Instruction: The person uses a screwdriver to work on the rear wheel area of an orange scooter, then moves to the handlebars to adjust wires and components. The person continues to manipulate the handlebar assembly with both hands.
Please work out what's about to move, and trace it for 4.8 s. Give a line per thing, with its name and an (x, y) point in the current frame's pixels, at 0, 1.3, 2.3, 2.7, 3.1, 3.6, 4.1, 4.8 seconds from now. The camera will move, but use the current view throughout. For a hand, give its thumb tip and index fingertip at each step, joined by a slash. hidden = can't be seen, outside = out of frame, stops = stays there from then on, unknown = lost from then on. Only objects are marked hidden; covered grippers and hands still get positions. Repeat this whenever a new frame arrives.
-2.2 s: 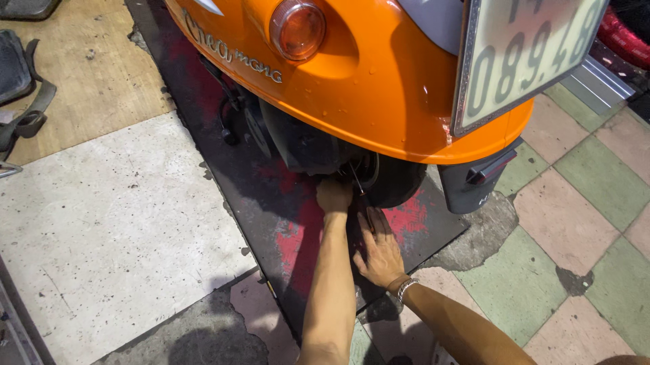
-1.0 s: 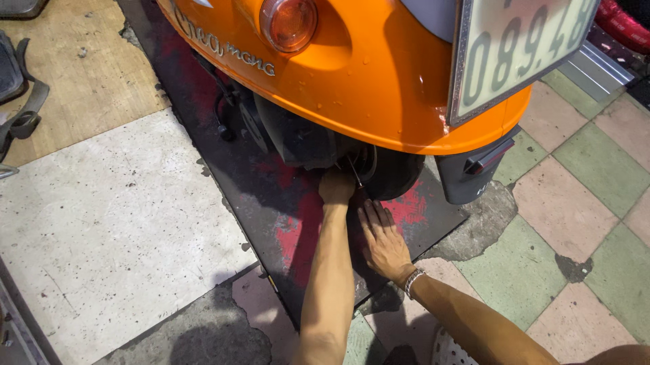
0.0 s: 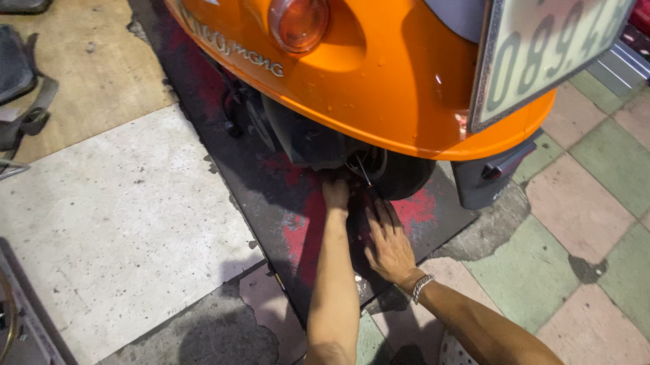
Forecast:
black and orange screwdriver: (371, 189) (372, 206) outside outside outside outside outside outside
left hand: (345, 170)/(351, 161) (335, 156)/(327, 144) outside outside outside outside outside outside
right hand: (366, 244)/(370, 207) (398, 230)/(398, 249) (88, 31)/(82, 86) outside outside outside outside outside

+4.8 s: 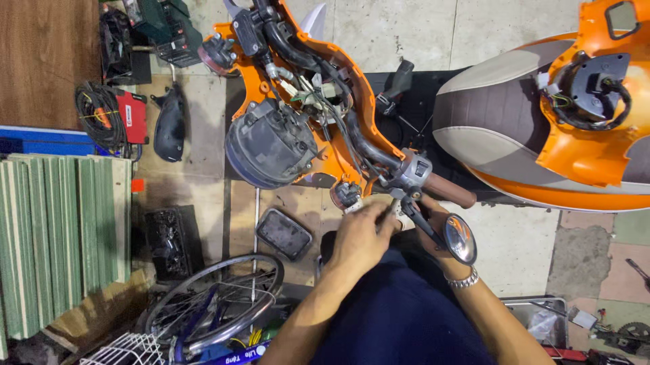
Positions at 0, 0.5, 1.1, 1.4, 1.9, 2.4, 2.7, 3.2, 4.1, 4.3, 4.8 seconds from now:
thin green wire: hidden hidden hidden hidden hidden (335, 131) (335, 135) (335, 136) (346, 160) (347, 161) (345, 172)
left hand: (392, 216)/(385, 206) (346, 157)/(336, 147) (362, 160)/(354, 162) (346, 161)/(343, 156) (321, 171)/(321, 168) (321, 123)/(336, 114) (323, 124)/(335, 117) (323, 119)/(333, 116) (319, 117)/(331, 107) (331, 138)/(344, 124) (335, 165)/(342, 156)
right hand: (411, 211)/(411, 191) (390, 193)/(392, 199) (385, 197)/(391, 188) (379, 269)/(384, 233) (340, 135)/(327, 151) (338, 137)/(330, 156) (337, 142)/(328, 162) (336, 146)/(328, 163) (349, 176)/(335, 182) (352, 178)/(335, 185) (349, 179)/(341, 181)

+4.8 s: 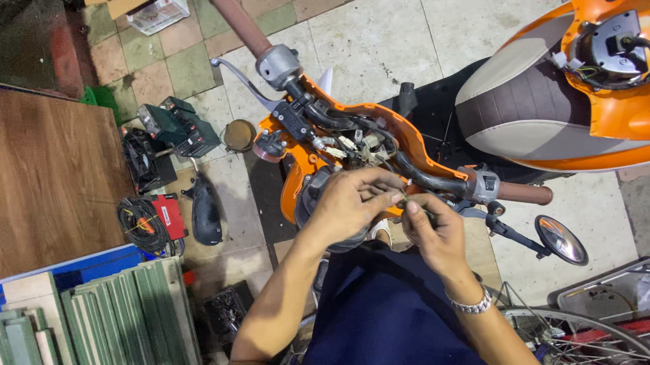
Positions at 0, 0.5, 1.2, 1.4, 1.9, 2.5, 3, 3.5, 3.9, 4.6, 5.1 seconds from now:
thin green wire: (406, 201) (393, 226) (409, 239) (412, 236) (365, 170) (411, 134) (396, 151) (461, 283) (512, 302) (489, 269) (405, 235)
left hand: (399, 198)/(400, 187) (394, 222)/(391, 197) (390, 234)/(387, 224) (385, 235)/(384, 226) (356, 208)/(354, 201) (358, 207)/(356, 200) (356, 207)/(352, 201) (419, 233)/(415, 230) (455, 244)/(440, 226) (396, 206)/(403, 188) (365, 240)/(415, 245)
right hand: (411, 206)/(402, 210) (417, 228)/(410, 232) (404, 237)/(404, 237) (398, 244)/(400, 242) (377, 194)/(373, 177) (408, 155)/(395, 154) (396, 178)/(384, 171) (420, 285)/(415, 257) (460, 296)/(451, 276) (452, 274)/(439, 257) (478, 216)/(526, 182)

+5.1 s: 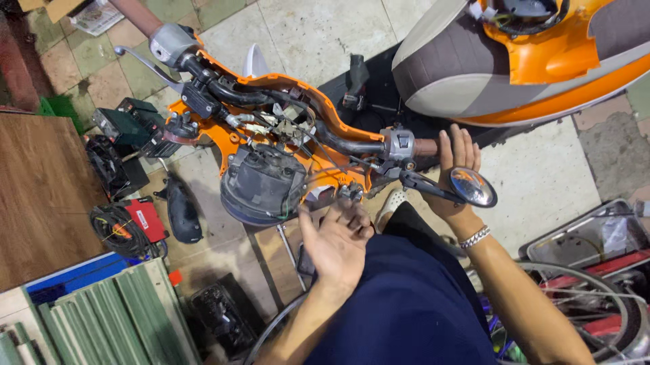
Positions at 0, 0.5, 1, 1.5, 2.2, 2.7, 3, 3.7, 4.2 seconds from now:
scooter handlebar assembly: (284, 127) (275, 121) (281, 122) (280, 136) (268, 140) (279, 147) (269, 148) (272, 139) (274, 140)
left hand: (298, 207)/(344, 205) (356, 169)/(354, 153) (355, 177)/(353, 167) (361, 184)/(361, 175) (333, 192)/(335, 185) (306, 201)/(320, 178) (302, 199)/(307, 181) (302, 178)/(312, 158) (309, 194)/(308, 176)
right hand: (409, 172)/(445, 132) (421, 159)/(429, 125) (425, 164)/(431, 135) (408, 198)/(444, 205) (381, 200)/(374, 198) (373, 202)/(370, 215) (323, 216)/(352, 184) (310, 206)/(315, 160) (312, 213)/(322, 192)

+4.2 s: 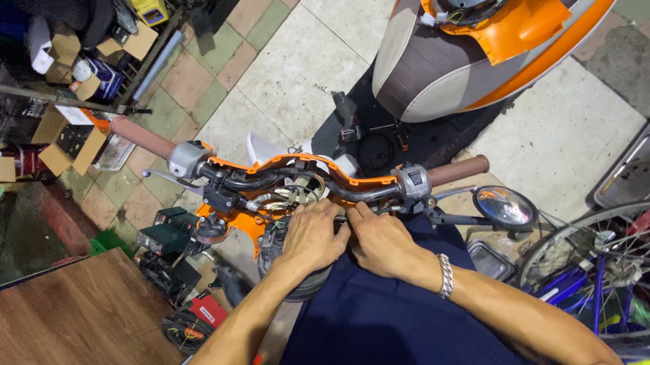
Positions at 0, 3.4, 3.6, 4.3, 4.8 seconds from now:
scooter handlebar assembly: (298, 193) (365, 169) (349, 178) (292, 205) (294, 204)
left hand: (346, 227)/(338, 211) (375, 184)/(372, 175) (368, 193)/(366, 183) (384, 230)/(385, 205) (385, 229)/(393, 209)

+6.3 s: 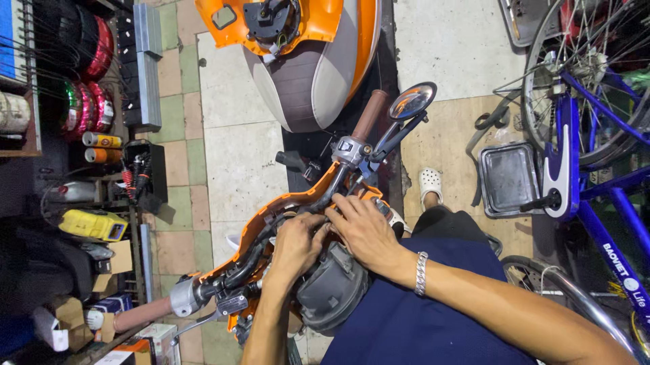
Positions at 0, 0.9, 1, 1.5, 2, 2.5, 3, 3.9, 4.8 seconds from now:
left hand: (328, 228)/(325, 218) (327, 224)/(322, 219) (327, 222)/(323, 215) (326, 217)/(322, 209) (325, 221)/(320, 213) (324, 221)/(319, 212) (324, 215)/(318, 216) (352, 197)/(322, 168) (353, 196)/(322, 181)
right hand: (337, 230)/(330, 211) (340, 225)/(329, 214) (342, 223)/(328, 211) (337, 219)/(329, 206) (332, 223)/(327, 210) (330, 223)/(327, 211) (336, 223)/(333, 213) (370, 166)/(363, 163) (370, 167)/(362, 167)

